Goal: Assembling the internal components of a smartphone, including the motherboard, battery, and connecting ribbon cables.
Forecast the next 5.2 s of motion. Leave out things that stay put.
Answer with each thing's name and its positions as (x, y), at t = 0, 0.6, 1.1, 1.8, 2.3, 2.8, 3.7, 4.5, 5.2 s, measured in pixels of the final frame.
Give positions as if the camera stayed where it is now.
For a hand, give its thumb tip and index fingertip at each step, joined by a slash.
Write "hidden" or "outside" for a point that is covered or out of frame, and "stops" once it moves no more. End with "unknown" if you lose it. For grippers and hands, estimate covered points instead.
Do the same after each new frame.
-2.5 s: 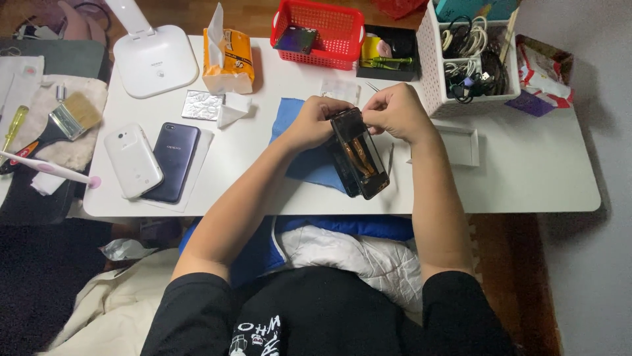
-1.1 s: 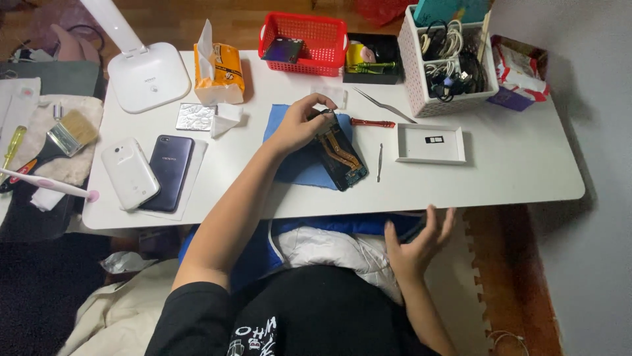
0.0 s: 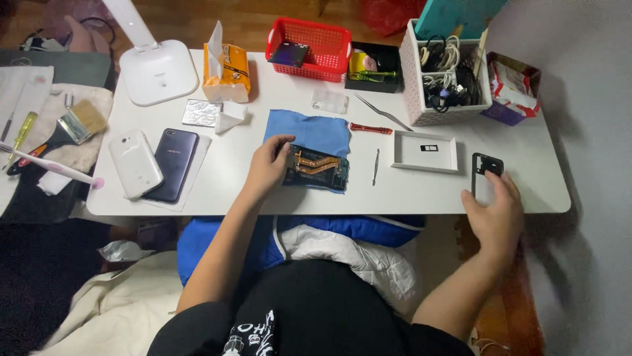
black phone mid-frame: (487, 178) (474, 174) stops
opened smartphone body: (316, 168) (296, 158) (303, 164) (302, 159) stops
red screwdriver: (370, 129) (370, 129) (370, 129) (370, 129) (361, 116) (351, 103) (323, 127) (343, 137) (343, 137)
orange ribbon cable: (317, 161) (295, 156) (300, 164) (299, 158) stops
orange ribbon cable: (316, 170) (295, 164) (300, 171) (300, 165) stops
phone motherboard: (294, 160) (278, 147) (287, 146) stops
left hand: (287, 145)/(294, 139) (271, 133)/(266, 116) (314, 172)/(281, 115) (306, 161)/(280, 122) (285, 164)/(277, 150) (282, 168)/(271, 151) (296, 177)/(288, 150) stops
right hand: (466, 194)/(484, 174) (338, 185)/(338, 182) (344, 182)/(344, 183) (321, 102)/(317, 91) (332, 104)/(328, 98) (358, 107)/(361, 104) (332, 126)/(336, 123) (307, 127)/(303, 125) (301, 130)/(299, 133)

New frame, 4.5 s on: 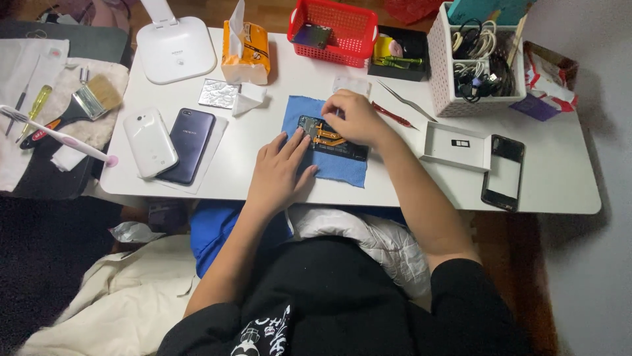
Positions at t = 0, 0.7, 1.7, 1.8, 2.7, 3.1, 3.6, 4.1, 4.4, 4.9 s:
white cardboard tray: (455, 147) (455, 147) (455, 147) (455, 147) (459, 146) (427, 141) stops
small thin flex cable: hidden hidden (320, 125) (322, 126) hidden hidden hidden (409, 135) stops
right hand: (328, 115)/(324, 113) (321, 118)/(318, 122) (327, 117)/(322, 117) (326, 129)/(323, 122) (419, 144)/(430, 143) (389, 142)/(393, 142) (367, 132)/(367, 129) (320, 130)/(320, 131) (320, 127)/(321, 130) (318, 124)/(321, 132)

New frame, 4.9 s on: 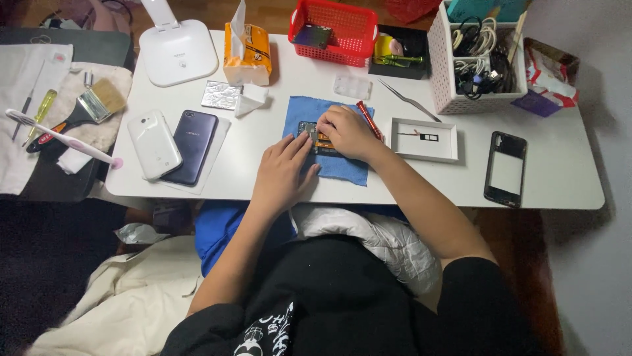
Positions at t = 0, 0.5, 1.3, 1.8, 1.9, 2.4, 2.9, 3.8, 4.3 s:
orange ribbon cable: (323, 136) (323, 137) (323, 138) (335, 134) (339, 127) (355, 107) (350, 107) (385, 92) hidden
left hand: (316, 166)/(312, 141) (316, 165)/(311, 142) (316, 165)/(313, 142) (316, 166)/(312, 142) (315, 166)/(311, 142) (315, 167)/(311, 143) (367, 172)/(361, 143) (377, 163)/(362, 135) (366, 161)/(358, 142)
right hand: (320, 124)/(323, 132) (319, 124)/(323, 131) (317, 125)/(320, 132) (330, 135)/(333, 138) (333, 125)/(335, 131) (354, 99)/(354, 102) (350, 101)/(349, 103) (383, 88)/(383, 99) (380, 129)/(381, 125)

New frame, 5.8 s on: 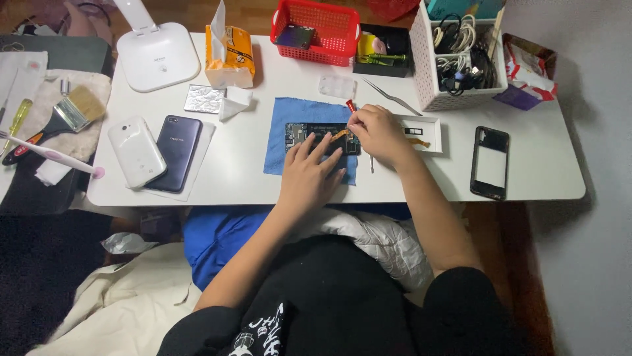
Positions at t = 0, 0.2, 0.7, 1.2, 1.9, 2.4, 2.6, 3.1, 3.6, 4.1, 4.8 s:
orange ribbon cable: (337, 135) (328, 141) (329, 143) (326, 144) (305, 148) (306, 148) (306, 148) (318, 147) (418, 112) (414, 121) (409, 133)
left hand: (340, 172)/(341, 152) (363, 187)/(361, 159) (369, 188)/(362, 157) (359, 188)/(364, 167) (318, 180)/(308, 156) (319, 180)/(309, 156) (319, 180)/(309, 156) (318, 180)/(309, 157) (310, 144)/(290, 137) (296, 140)/(290, 138) (277, 150)/(284, 148)
right hand: (351, 127)/(352, 126) (350, 126)/(351, 125) (348, 124)/(353, 125) (338, 126)/(339, 126) (306, 136)/(308, 142) (303, 132)/(308, 141) (304, 134)/(308, 141) (315, 156)/(319, 150) (404, 110)/(409, 111) (366, 116)/(367, 111) (313, 125)/(304, 124)

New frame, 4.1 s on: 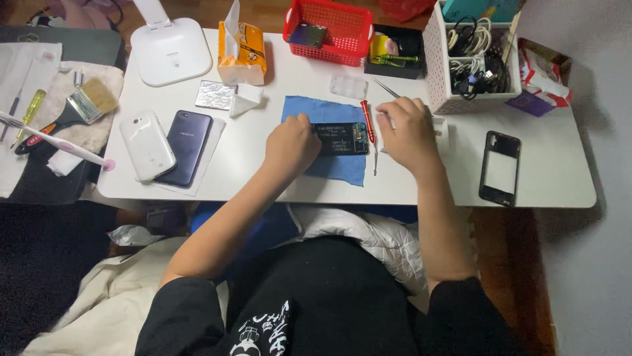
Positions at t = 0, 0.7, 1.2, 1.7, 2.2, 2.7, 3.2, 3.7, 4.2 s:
orange ribbon cable: (426, 122) (420, 134) stops
phone motherboard: (306, 136) (306, 136) (306, 136) (306, 136) (308, 135) (308, 136) (303, 124) (311, 123) (318, 119)
left hand: (306, 138)/(299, 135) (287, 147)/(293, 145) (286, 141)/(290, 139) (292, 135)/(292, 133) (304, 149)/(302, 139) (296, 139)/(294, 141) (291, 124)/(291, 126) (300, 127)/(296, 123) (295, 134)/(294, 135)
right hand: (377, 116)/(378, 111) (323, 123)/(314, 122) (321, 126)/(312, 123) (321, 129)/(311, 124) (320, 130)/(311, 124) (318, 131)/(311, 125) (318, 120)/(316, 113) (314, 127)/(321, 144) (319, 125)/(339, 142)

